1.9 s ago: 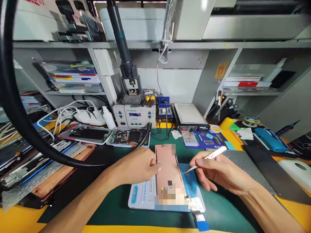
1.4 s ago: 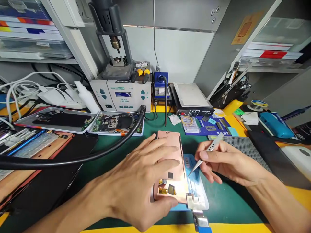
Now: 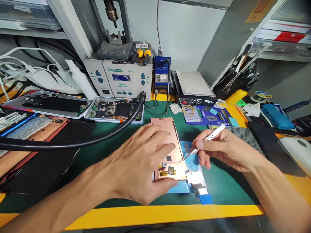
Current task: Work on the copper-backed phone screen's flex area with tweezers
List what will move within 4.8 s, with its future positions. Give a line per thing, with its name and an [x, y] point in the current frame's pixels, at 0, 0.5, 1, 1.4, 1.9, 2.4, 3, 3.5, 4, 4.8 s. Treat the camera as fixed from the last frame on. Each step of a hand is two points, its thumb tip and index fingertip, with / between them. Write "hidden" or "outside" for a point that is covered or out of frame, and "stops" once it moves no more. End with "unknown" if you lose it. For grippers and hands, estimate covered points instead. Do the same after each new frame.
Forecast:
left hand: [174, 178]/[174, 153] [174, 179]/[173, 155] [174, 178]/[172, 154] [173, 178]/[172, 159] [175, 179]/[174, 155] [174, 179]/[174, 154] [175, 179]/[172, 157] stops

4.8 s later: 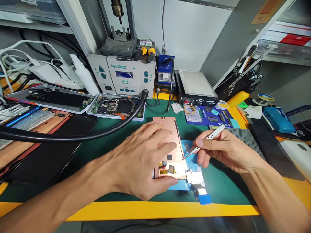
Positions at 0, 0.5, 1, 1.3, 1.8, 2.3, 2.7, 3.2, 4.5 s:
silver metal tweezers: [204, 142] [204, 143] [204, 142] [204, 143] [204, 142] [204, 143] [205, 143] [207, 145] [215, 145]
left hand: [174, 178]/[173, 155] [175, 177]/[173, 154] [174, 177]/[172, 155] [173, 177]/[171, 156] [174, 178]/[172, 155] [175, 178]/[172, 155] [174, 176]/[170, 158] [176, 176]/[177, 160] [174, 179]/[176, 160]
right hand: [195, 142]/[195, 148] [194, 143]/[195, 149] [194, 143]/[195, 149] [195, 142]/[195, 149] [194, 142]/[195, 148] [196, 146]/[193, 147] [195, 153]/[193, 149] [196, 155]/[192, 151] [197, 155]/[199, 159]

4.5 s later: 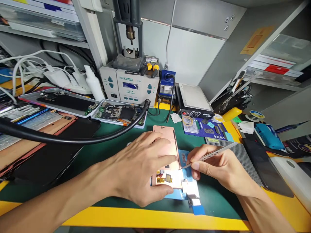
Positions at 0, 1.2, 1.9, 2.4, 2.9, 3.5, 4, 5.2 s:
silver metal tweezers: [208, 156] [209, 157] [203, 152] [200, 153] [200, 153] [201, 155] [202, 155] [203, 157]
right hand: [192, 165]/[193, 168] [190, 164]/[194, 168] [190, 160]/[190, 160] [188, 159]/[188, 161] [188, 162]/[187, 161] [189, 163]/[188, 162] [189, 164]/[189, 165] [191, 165]/[193, 169]

